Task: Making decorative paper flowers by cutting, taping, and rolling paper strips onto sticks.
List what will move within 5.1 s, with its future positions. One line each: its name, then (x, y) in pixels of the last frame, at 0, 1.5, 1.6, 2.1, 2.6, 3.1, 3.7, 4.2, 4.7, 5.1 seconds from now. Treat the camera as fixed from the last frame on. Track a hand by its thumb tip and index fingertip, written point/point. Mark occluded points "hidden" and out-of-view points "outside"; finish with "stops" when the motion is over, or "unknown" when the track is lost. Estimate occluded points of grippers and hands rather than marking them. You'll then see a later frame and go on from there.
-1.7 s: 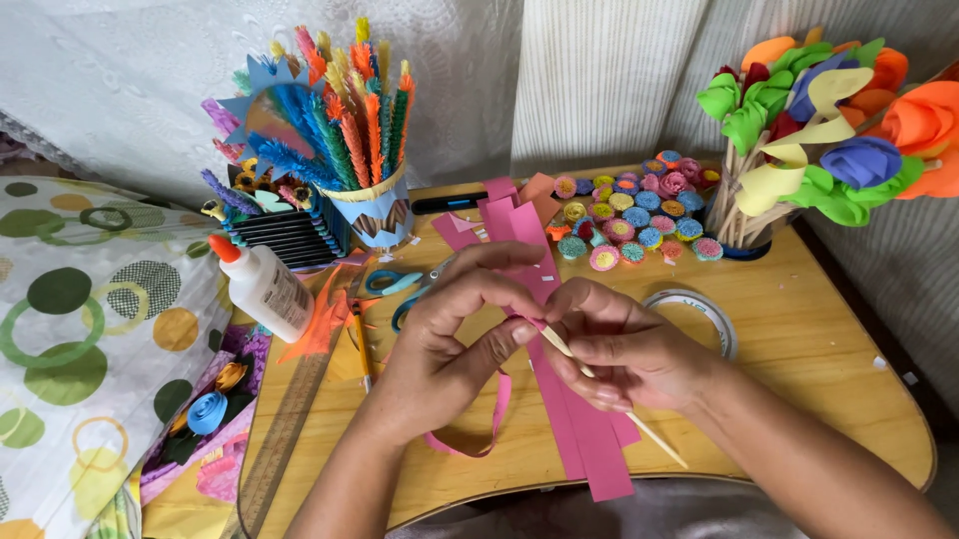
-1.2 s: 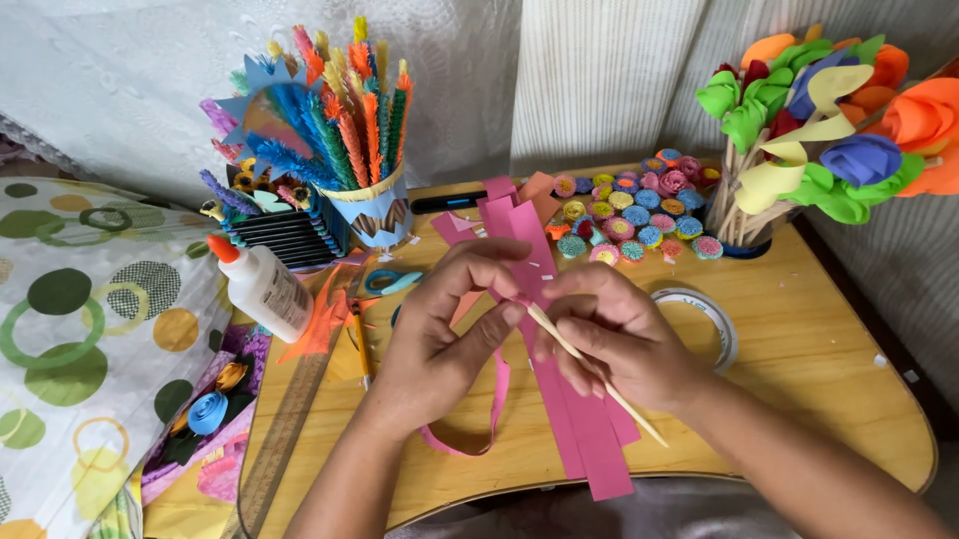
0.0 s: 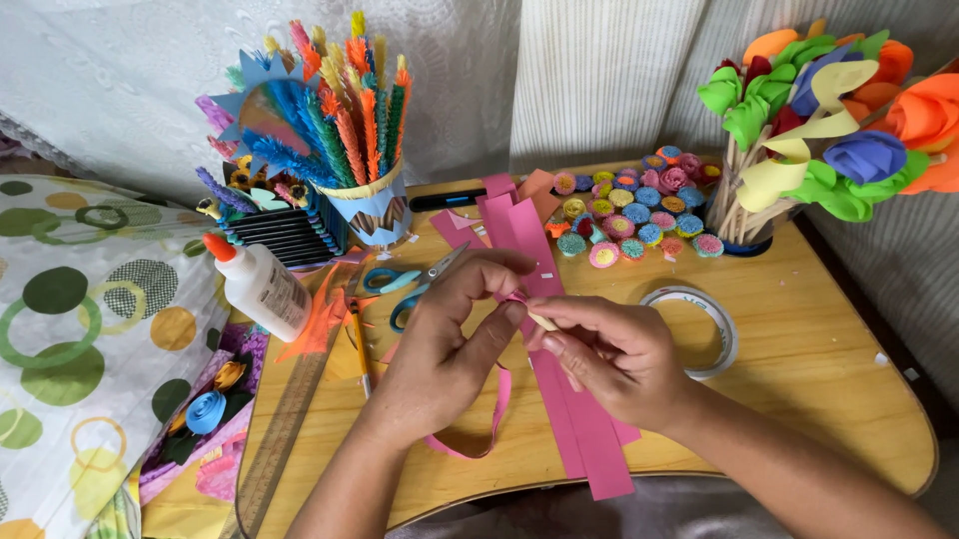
wooden stick: (548, 325) (598, 374) (598, 377) (598, 381) (597, 379) (601, 388) (586, 391) stops
left hand: (518, 300)/(518, 305) (525, 295)/(526, 307) (524, 295)/(529, 307) (527, 288)/(529, 305) (528, 290)/(534, 306) (535, 307)/(538, 313) (537, 301)/(534, 313) stops
right hand: (551, 343)/(537, 309) (565, 327)/(548, 287) (565, 326)/(548, 286) (554, 328)/(544, 284) (558, 323)/(547, 281) (570, 336)/(557, 289) (565, 330)/(551, 293) stops

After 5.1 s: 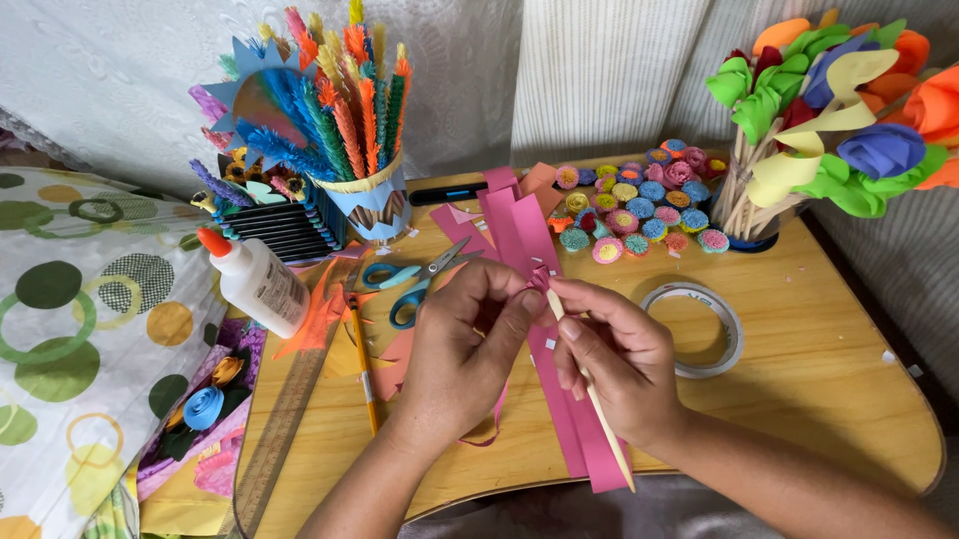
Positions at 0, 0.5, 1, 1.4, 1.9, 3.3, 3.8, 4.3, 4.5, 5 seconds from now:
narrow pink paper strip: (501, 395) (501, 397) (503, 397) (505, 399) (514, 392) stops
left hand: (537, 296)/(534, 308) (538, 297)/(535, 312) (541, 299)/(533, 317) (540, 302)/(536, 319) (547, 307)/(542, 325) (542, 304)/(535, 324) (541, 303)/(536, 324) (542, 303)/(534, 323) (542, 305)/(534, 325) (547, 306)/(543, 324)
right hand: (568, 329)/(554, 286) (560, 331)/(555, 290) (561, 334)/(557, 295) (562, 334)/(574, 284) (560, 332)/(559, 280) (562, 335)/(554, 290) (563, 336)/(556, 294) stops

